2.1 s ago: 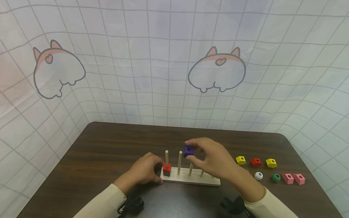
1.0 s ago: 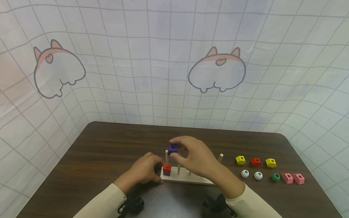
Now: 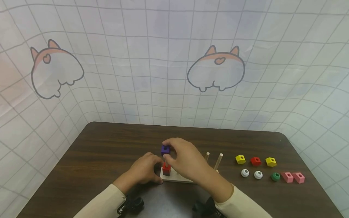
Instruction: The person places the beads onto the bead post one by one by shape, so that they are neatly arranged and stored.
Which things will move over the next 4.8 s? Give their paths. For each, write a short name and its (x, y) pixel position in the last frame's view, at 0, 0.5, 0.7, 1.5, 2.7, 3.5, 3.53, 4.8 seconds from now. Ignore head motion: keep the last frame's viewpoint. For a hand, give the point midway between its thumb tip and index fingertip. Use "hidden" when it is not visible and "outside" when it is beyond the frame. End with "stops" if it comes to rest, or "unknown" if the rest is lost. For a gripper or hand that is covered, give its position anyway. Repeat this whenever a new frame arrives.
purple cube bead: (165, 150) (166, 155) (166, 157) (166, 164) stops
white round bead: (245, 173) (245, 173) (245, 173) (245, 173) (245, 173) (245, 173) (245, 173) (238, 162)
right hand: (164, 149) (166, 149) (171, 147) (173, 158) (214, 180) (239, 170) (239, 170) (236, 163)

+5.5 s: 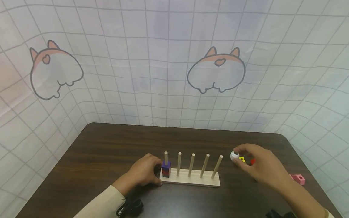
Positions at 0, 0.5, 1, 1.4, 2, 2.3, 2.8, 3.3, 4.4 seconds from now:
white round bead: (234, 156) (230, 153) (222, 152) (215, 151) (204, 151) (199, 151) (191, 151) (184, 150) (180, 160)
right hand: (230, 155) (226, 152) (219, 151) (213, 151) (202, 151) (197, 150) (190, 151) (182, 149) (183, 149)

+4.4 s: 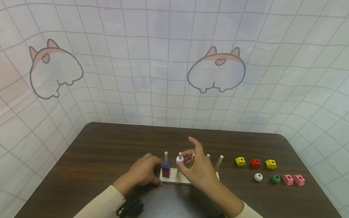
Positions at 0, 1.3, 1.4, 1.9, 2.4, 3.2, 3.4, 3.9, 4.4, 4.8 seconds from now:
white round bead: (180, 160) (177, 173) stops
white round bead: (258, 177) (258, 177) (258, 177) (258, 177) (258, 177) (258, 177) (258, 177) (257, 176) (248, 174) (241, 166)
right hand: (183, 149) (182, 162) (183, 163) (194, 176) (212, 180) (246, 171) (250, 170) (251, 172) (243, 172) (237, 165)

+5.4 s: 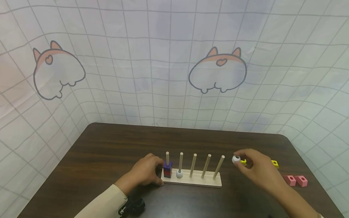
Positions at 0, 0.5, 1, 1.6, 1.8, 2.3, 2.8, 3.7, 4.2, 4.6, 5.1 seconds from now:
white round bead: (236, 159) (231, 153) (225, 152) (214, 152) (210, 151) (201, 151) (194, 151) (182, 152) (181, 158) (180, 165) (180, 170)
right hand: (232, 157) (227, 152) (222, 150) (211, 150) (207, 150) (199, 150) (192, 150) (180, 149) (181, 151) (185, 153) (183, 157)

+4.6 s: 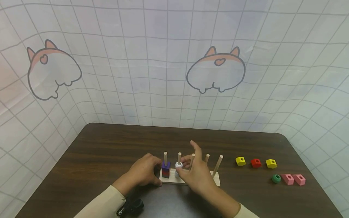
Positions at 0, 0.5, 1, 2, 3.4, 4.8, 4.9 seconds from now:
green round bead: (276, 179) (276, 179) (276, 179) (276, 179) (274, 179) (243, 167) (241, 166)
right hand: (183, 153) (182, 157) (186, 171) (224, 182) (265, 174) (238, 166) (236, 165)

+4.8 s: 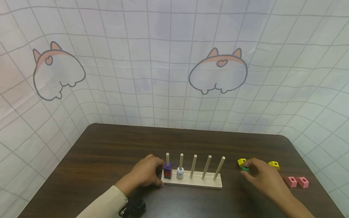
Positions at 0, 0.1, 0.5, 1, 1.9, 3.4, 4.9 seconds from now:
green round bead: (245, 169) (244, 167) (239, 160) (235, 154) (221, 151) (193, 152) (181, 160)
right hand: (240, 168) (239, 166) (234, 160) (230, 153) (216, 150) (190, 152) (182, 151)

